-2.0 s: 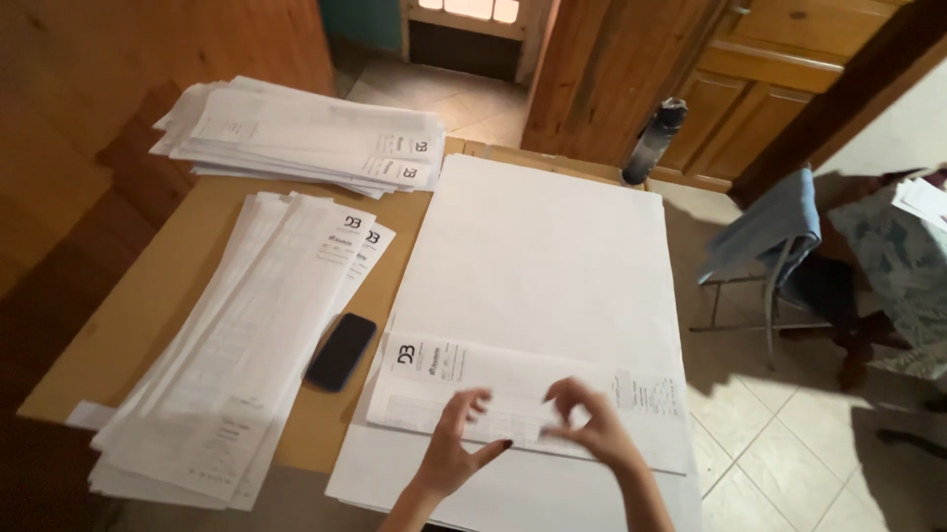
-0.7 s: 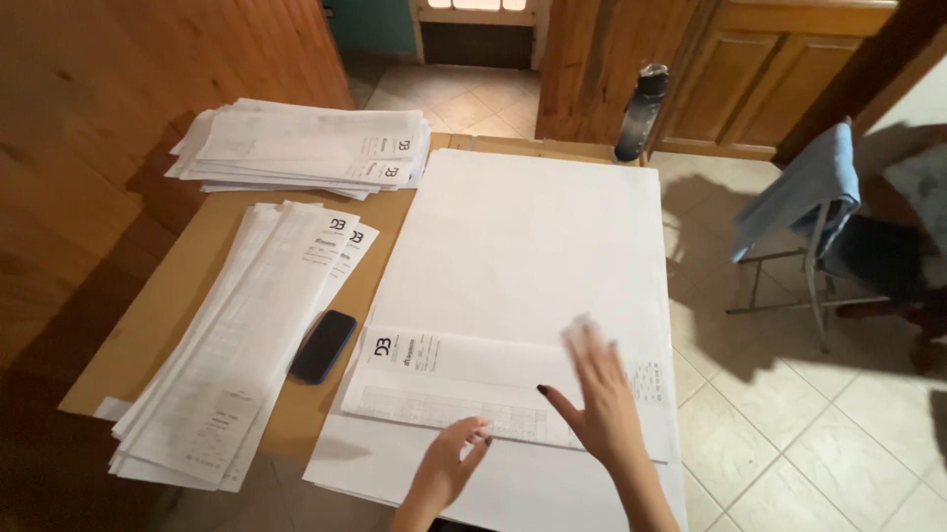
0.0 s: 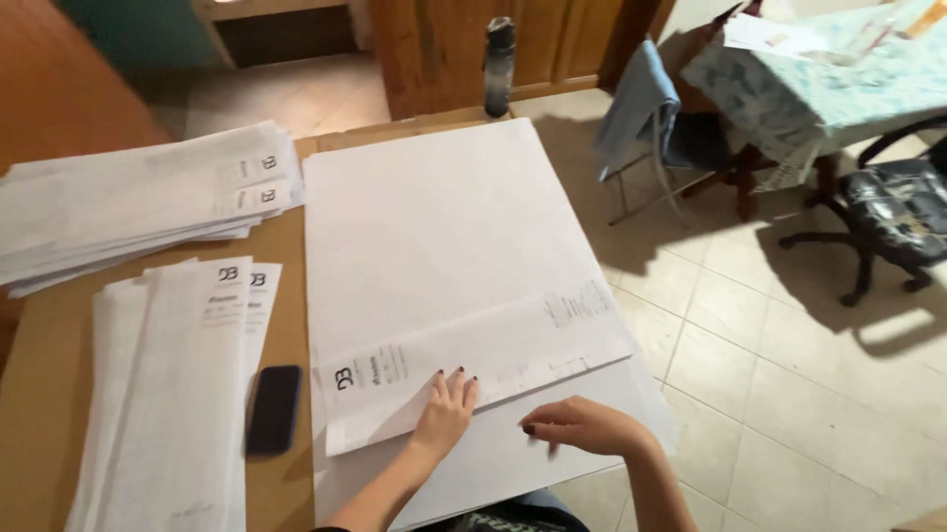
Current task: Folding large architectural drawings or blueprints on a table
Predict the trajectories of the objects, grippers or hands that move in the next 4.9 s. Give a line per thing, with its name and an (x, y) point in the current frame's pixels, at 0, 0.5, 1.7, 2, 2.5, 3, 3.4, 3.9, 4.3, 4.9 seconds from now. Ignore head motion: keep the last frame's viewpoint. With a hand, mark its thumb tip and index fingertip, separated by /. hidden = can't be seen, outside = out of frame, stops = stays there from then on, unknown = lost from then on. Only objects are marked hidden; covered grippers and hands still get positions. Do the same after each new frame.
large white architectural drawing with DB logo: (476, 368) (522, 316) (467, 352) (467, 344) (482, 342) (478, 370) (481, 364) stops
left hand: (465, 398)/(476, 379) (478, 365)/(482, 369) (518, 403)/(517, 401) (456, 433)/(410, 427) (411, 343)/(411, 338) (471, 376)/(456, 343) (477, 370)/(450, 332) (478, 368)/(448, 331) (472, 368)/(448, 332) (354, 405)/(344, 375)
right hand: (531, 430)/(521, 414) (640, 383)/(630, 299) (556, 403)/(514, 370) (535, 388)/(519, 382) (517, 299)/(521, 298) (515, 320)/(512, 314) (503, 316)/(509, 308) (503, 316)/(511, 307) (502, 317)/(506, 300) (603, 325)/(611, 298)

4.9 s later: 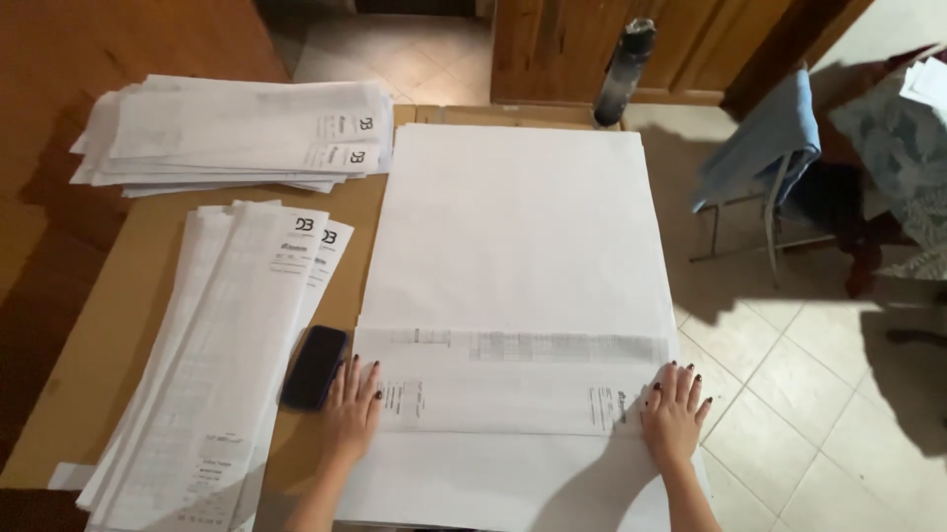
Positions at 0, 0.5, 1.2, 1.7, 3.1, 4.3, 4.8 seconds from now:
large white architectural drawing with DB logo: (515, 383) (517, 375) (519, 373) (522, 371) (558, 426) (258, 344) (245, 349)
large white architectural drawing with DB logo: (518, 296) (518, 296) (518, 296) (518, 296) (518, 296) (518, 296) (509, 320)
left hand: (381, 392)/(379, 360) (364, 375)/(348, 373) (365, 383)/(362, 382) (369, 373)/(359, 366) (370, 407)/(360, 392) (183, 502)/(187, 481) (197, 376)/(217, 332)
right hand: (656, 389)/(673, 363) (657, 394)/(678, 372) (643, 402)/(667, 381) (638, 423)/(664, 405) (588, 413)/(599, 399) (535, 386)/(533, 373) (677, 492)/(696, 493)

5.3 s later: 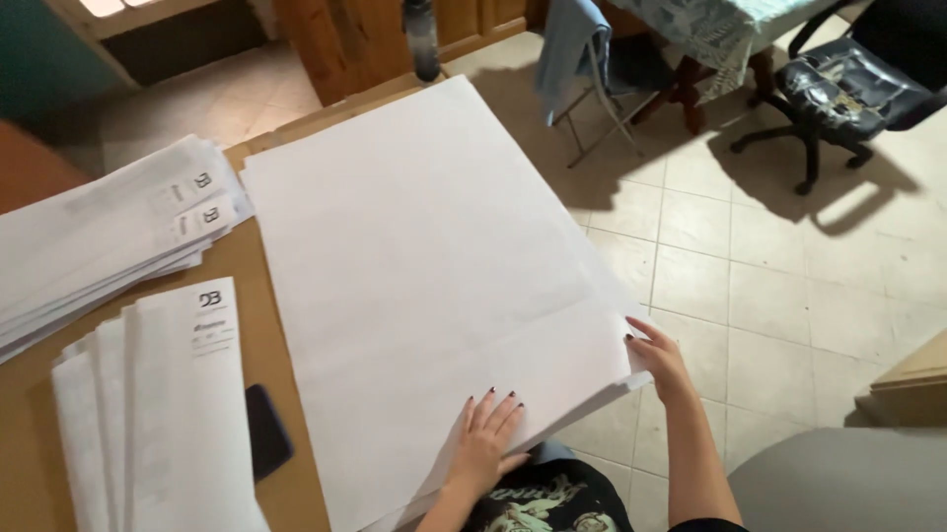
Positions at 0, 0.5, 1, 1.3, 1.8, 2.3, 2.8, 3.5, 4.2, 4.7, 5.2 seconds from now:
large white architectural drawing with DB logo: (436, 281) (449, 261) (441, 250) (442, 243) (445, 239) (448, 238) (445, 236) (436, 235) (421, 244) (414, 248) (426, 254)
left hand: (527, 453)/(520, 406) (484, 410)/(501, 401) (590, 363)/(577, 330) (596, 359)/(581, 325) (596, 361)/(581, 333) (594, 360)/(582, 332) (596, 360)/(582, 331) (529, 383)/(498, 358) (371, 458)/(320, 450) (478, 385)/(469, 375) (521, 328)/(524, 326)
right hand: (629, 339)/(627, 321) (612, 333)/(594, 322) (581, 295)/(592, 294) (587, 290)/(596, 281) (573, 285)/(568, 259) (572, 282)/(564, 259) (578, 304)/(567, 279) (608, 312)/(609, 285) (620, 312)/(631, 292) (547, 370)/(566, 339) (482, 385)/(493, 362)

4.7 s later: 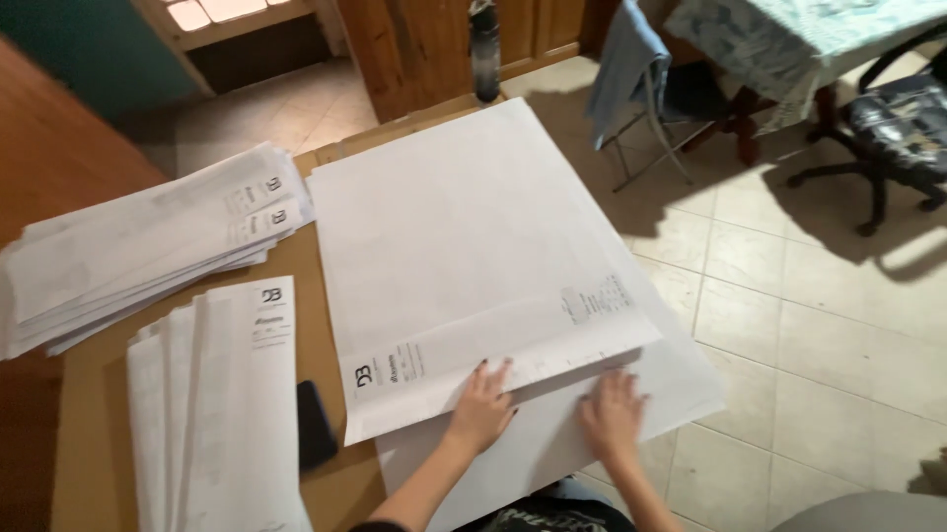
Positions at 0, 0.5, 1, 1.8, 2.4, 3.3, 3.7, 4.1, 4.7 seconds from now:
large white architectural drawing with DB logo: (466, 266) (475, 272) (487, 206) (522, 281) (502, 283) (491, 288) (497, 282) stops
left hand: (516, 407)/(507, 396) (561, 354)/(564, 352) (506, 337)/(517, 362) (455, 448)/(428, 429) (466, 424)/(461, 420) (440, 423)/(416, 410) (445, 409)/(416, 394) (446, 408)/(419, 392) (438, 407)/(419, 392)
right hand: (586, 399)/(607, 369) (521, 408)/(532, 386) (631, 370)/(607, 341) (572, 396)/(558, 394) (420, 366)/(426, 361) (429, 386)/(434, 375) (428, 382)/(436, 372) (427, 381)/(436, 371) (461, 434)/(444, 405)

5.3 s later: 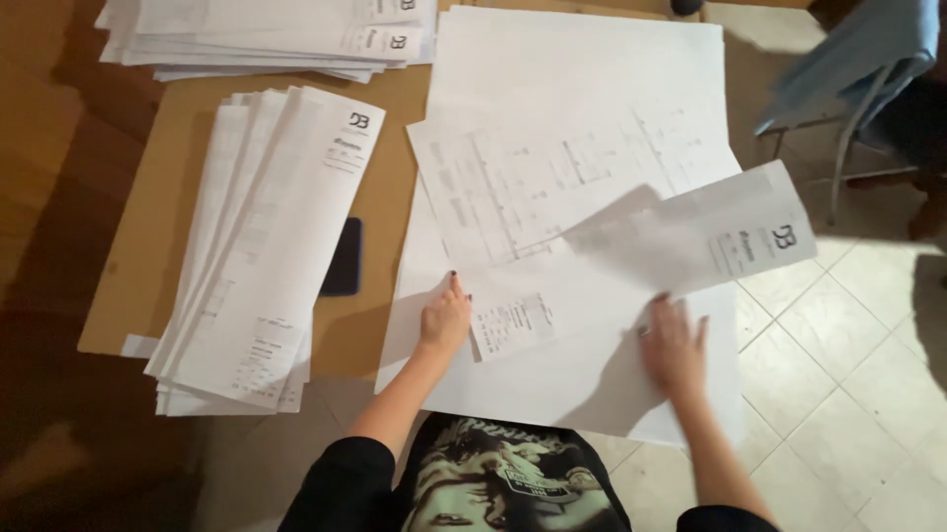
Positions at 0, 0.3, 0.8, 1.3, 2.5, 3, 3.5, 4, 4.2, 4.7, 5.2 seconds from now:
large white architectural drawing with DB logo: (595, 225) (596, 218) (559, 249) (542, 263) (651, 174) (575, 253) (545, 304) (532, 273) stops
left hand: (468, 296)/(454, 272) (545, 350)/(545, 309) (513, 352)/(525, 339) (531, 359)/(543, 345) (629, 335)/(626, 335) (534, 366)/(539, 367) (553, 343)/(565, 312) (563, 337)/(579, 315) (561, 335)/(578, 313) (570, 345)/(578, 312) (543, 334)/(543, 303)
right hand: (636, 325)/(648, 298) (652, 337)/(667, 315) (687, 317)/(678, 321) (605, 347)/(587, 348) (658, 363)/(649, 324) (657, 379)/(642, 368) (707, 322)/(704, 325) (686, 274)/(690, 250) (687, 275)/(686, 245) (679, 274)/(676, 247) (612, 328)/(601, 292)

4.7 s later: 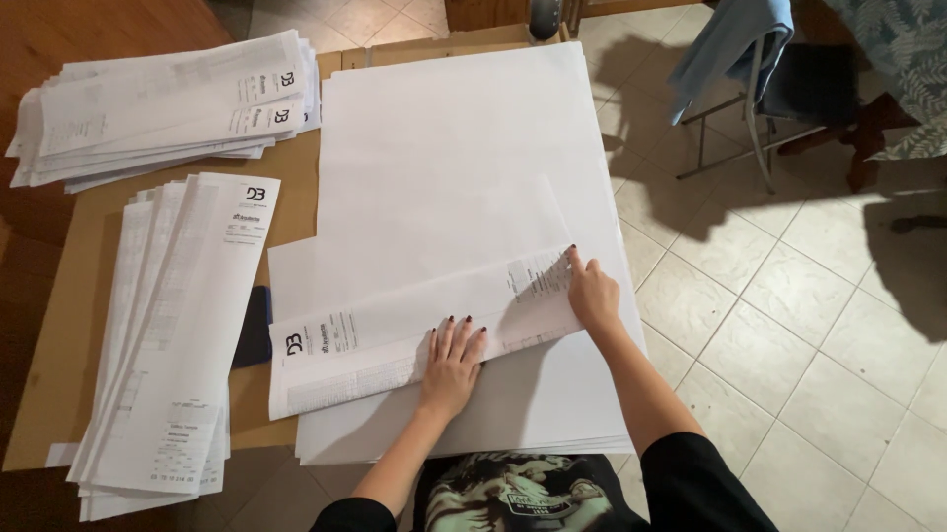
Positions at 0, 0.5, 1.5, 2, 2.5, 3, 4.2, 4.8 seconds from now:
large white architectural drawing with DB logo: (435, 297) (432, 296) (448, 267) (469, 151) (455, 265) (468, 267) (477, 330) (465, 310)
left hand: (484, 366)/(485, 332) (451, 361)/(448, 330) (469, 318)/(477, 306) (472, 281)/(468, 266) (413, 363)/(426, 342) (428, 338)/(445, 314) (309, 424)/(311, 414) (405, 314)/(396, 296)
right hand: (578, 277)/(572, 252) (519, 342)/(500, 309) (621, 317)/(634, 291) (505, 340)/(518, 295) (508, 375)/(482, 365) (565, 334)/(541, 321) (662, 373)/(660, 357) (605, 250)/(613, 257)

